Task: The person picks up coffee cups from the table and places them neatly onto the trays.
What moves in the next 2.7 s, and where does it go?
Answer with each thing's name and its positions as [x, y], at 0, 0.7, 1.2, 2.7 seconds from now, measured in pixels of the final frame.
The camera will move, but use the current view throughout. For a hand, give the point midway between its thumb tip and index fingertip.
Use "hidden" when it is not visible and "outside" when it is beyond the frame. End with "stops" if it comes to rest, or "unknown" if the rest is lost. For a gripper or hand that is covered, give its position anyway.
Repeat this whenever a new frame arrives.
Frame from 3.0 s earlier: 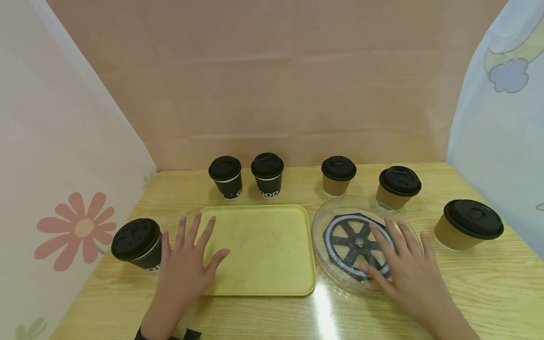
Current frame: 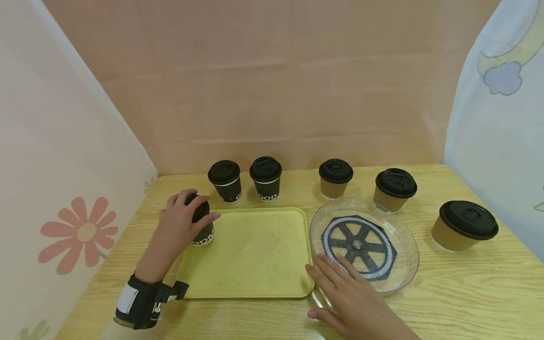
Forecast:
black coffee cup with lid: [200, 219] [223, 213] [223, 212] [218, 213]
left hand: [214, 209] [237, 203] [237, 202] [241, 168]
right hand: [311, 293] [308, 304] [311, 305] [310, 309]

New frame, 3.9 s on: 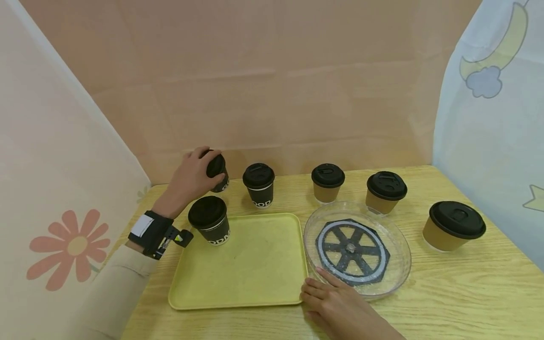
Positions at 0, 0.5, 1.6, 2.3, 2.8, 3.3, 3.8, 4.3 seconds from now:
black coffee cup with lid: [216, 171] [218, 166] [242, 242] [244, 259] stops
left hand: [223, 163] [226, 162] [257, 244] [263, 260] [226, 272] [226, 302] [225, 302] unknown
right hand: [305, 314] [304, 313] [304, 312] [304, 313] [304, 315] [303, 312] [276, 209] [258, 180]

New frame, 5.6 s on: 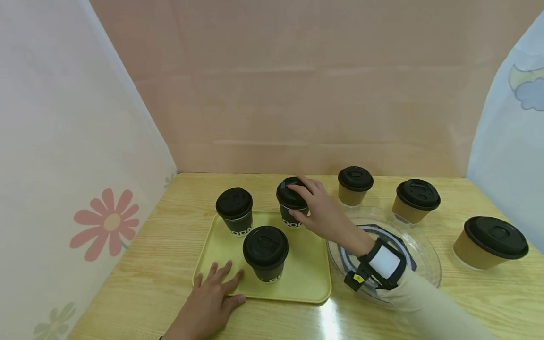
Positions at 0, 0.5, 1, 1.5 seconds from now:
right hand: [292, 199] [292, 207] [326, 178] [346, 174]

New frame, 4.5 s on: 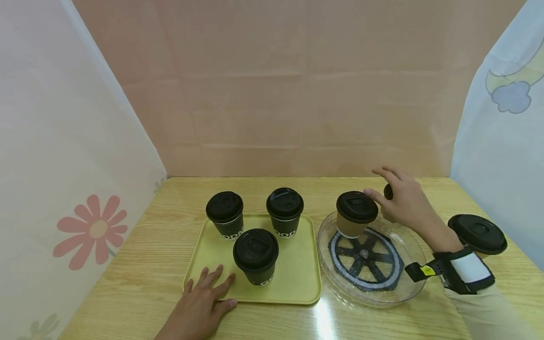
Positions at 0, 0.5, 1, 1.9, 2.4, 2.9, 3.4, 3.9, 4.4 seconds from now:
brown coffee cup with black lid: [393, 198] [394, 200] [396, 200] [410, 203] [391, 227] [364, 256] [362, 259] [369, 257] [369, 257]
right hand: [375, 182] [390, 185] [392, 188] [403, 197] [376, 226] [348, 253] [352, 250] [456, 217] [465, 217]

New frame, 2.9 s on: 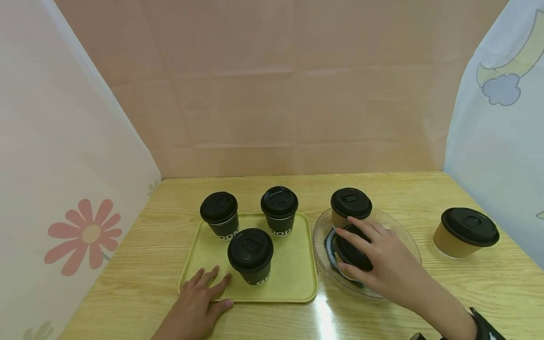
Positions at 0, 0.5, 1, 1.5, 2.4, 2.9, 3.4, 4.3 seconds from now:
brown coffee cup with black lid: [464, 232] [464, 232] [464, 232] [459, 227] [477, 228] [491, 234] [495, 246] [432, 259]
left hand: [236, 296] [236, 295] [236, 296] [236, 296] [344, 300] [328, 272] [358, 295] [327, 271]
right hand: [342, 250] [346, 247] [449, 211] [458, 211] [452, 207] [442, 220] [428, 229] [389, 250]

